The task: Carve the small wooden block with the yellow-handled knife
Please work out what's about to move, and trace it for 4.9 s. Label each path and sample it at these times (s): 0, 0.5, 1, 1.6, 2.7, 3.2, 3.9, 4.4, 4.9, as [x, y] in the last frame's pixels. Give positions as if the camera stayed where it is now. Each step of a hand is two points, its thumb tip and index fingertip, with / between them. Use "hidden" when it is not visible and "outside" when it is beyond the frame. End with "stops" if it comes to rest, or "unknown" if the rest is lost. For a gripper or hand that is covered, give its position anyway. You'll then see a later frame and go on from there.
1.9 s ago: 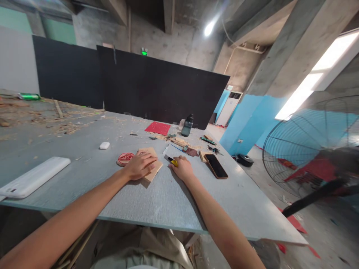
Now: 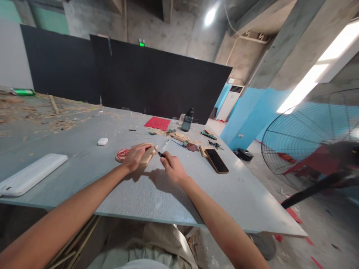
small wooden block: [148, 156] [151, 156] [152, 160] [150, 158] [152, 163] [149, 156] stops
yellow-handled knife: [163, 155] [164, 158] [183, 147] [165, 160] [180, 150] [165, 160] [166, 160] [169, 155] [167, 156]
left hand: [145, 148]/[153, 147] [147, 150]/[156, 148] [149, 153]/[158, 154] [148, 150]/[155, 149] [152, 155]/[158, 154] [147, 150]/[154, 148] stops
right hand: [161, 158]/[161, 161] [160, 160]/[162, 163] [179, 148]/[179, 151] [160, 162]/[162, 165] [179, 150]/[179, 153] [160, 162]/[162, 165] [160, 161]/[163, 165] [166, 157]/[167, 160] [164, 158]/[166, 162]

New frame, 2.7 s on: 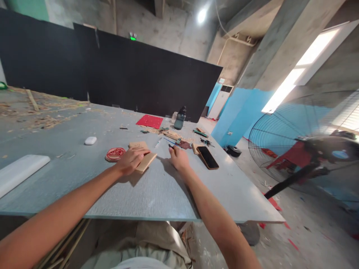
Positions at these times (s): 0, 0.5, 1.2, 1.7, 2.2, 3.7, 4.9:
small wooden block: [145, 162] [141, 155] [142, 157] [142, 158] [142, 158] [143, 158] [144, 163]
yellow-handled knife: [173, 148] [157, 159] [158, 158] [162, 153] [160, 155] [160, 155] [159, 158]
left hand: [144, 154]/[151, 153] [139, 149]/[146, 146] [139, 150]/[147, 146] [140, 151]/[147, 147] [140, 151]/[147, 147] [147, 153]/[147, 151] [147, 156]/[148, 154]
right hand: [171, 148]/[172, 151] [152, 161]/[155, 163] [153, 160]/[156, 163] [158, 155]/[160, 159] [157, 157]/[159, 160] [158, 156]/[161, 158] [157, 160]/[160, 163]

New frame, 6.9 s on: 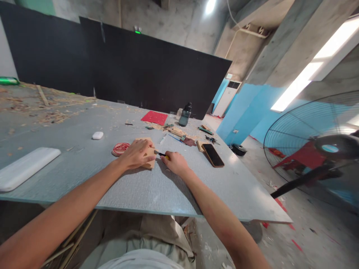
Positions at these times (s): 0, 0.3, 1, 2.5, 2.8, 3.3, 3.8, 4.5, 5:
left hand: [155, 156]/[152, 150] [154, 156]/[150, 147] [156, 166]/[156, 149] [155, 164]/[153, 149] [155, 163]/[153, 150] [154, 168]/[154, 152] [154, 172]/[152, 154] [155, 171]/[151, 153] [156, 167]/[143, 157]

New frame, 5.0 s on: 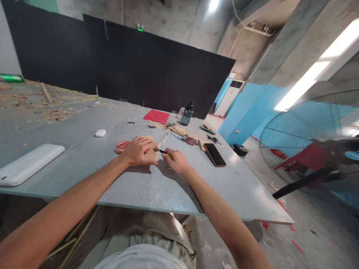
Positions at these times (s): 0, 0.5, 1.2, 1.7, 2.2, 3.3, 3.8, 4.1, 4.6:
left hand: [158, 165]/[145, 155] [157, 166]/[145, 155] [159, 165]/[146, 155] [158, 154]/[145, 153] [160, 159]/[146, 153] [158, 162]/[146, 156] [158, 165]/[146, 157] [160, 166]/[147, 158] [158, 164]/[145, 157]
right hand: [162, 154]/[164, 159] [161, 155]/[163, 159] [166, 151]/[169, 153] [166, 149]/[168, 151] [164, 148]/[169, 149] [162, 156]/[163, 159] [162, 155]/[163, 159] [169, 148]/[171, 151] [166, 150]/[168, 155]

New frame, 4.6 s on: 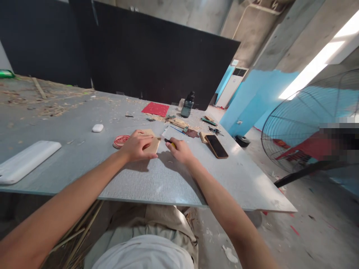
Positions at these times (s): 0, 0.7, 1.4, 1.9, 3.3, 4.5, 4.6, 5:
yellow-handled knife: [170, 142] [166, 147] [180, 138] [168, 143] [169, 140] [179, 136] [173, 139] [167, 147]
left hand: [158, 158]/[145, 151] [158, 156]/[145, 150] [161, 164]/[149, 154] [157, 155]/[146, 150] [160, 153]/[146, 148] [156, 149]/[143, 147] [156, 153]/[143, 148] [157, 153]/[145, 149]
right hand: [166, 143]/[169, 148] [161, 149]/[166, 154] [177, 138]/[178, 142] [165, 144]/[167, 150] [165, 141]/[170, 144] [176, 136]/[178, 139] [168, 140]/[171, 143] [162, 148]/[165, 150]

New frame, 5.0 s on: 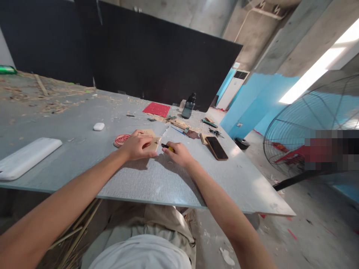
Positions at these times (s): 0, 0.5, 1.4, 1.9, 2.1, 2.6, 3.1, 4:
yellow-handled knife: [168, 147] [169, 144] [183, 136] [167, 147] [166, 147] [172, 144] [178, 139] [166, 150]
right hand: [163, 148]/[165, 150] [165, 145]/[166, 148] [180, 137]/[181, 141] [162, 148]/[164, 152] [161, 149]/[163, 154] [165, 146]/[168, 149] [174, 139]/[176, 145] [158, 153]/[164, 156]

